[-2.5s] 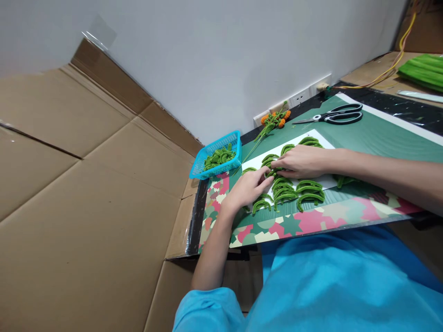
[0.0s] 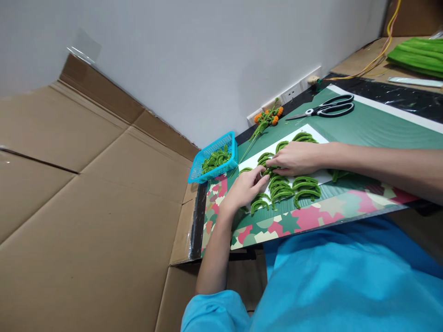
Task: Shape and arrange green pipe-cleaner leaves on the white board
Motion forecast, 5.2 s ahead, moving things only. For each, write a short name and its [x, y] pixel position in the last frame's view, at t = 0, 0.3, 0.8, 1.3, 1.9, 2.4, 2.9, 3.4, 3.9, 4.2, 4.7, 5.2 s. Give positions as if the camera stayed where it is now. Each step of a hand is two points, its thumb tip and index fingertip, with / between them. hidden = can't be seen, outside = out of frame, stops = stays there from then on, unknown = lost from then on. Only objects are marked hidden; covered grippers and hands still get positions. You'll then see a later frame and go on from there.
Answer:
left hand: [269, 176]/[267, 180] [269, 176]/[266, 180] [269, 176]/[267, 178] [269, 175]/[267, 177] [268, 171]/[265, 173] [265, 170]/[264, 171] [264, 171]/[264, 173] [262, 171]/[263, 173] stops

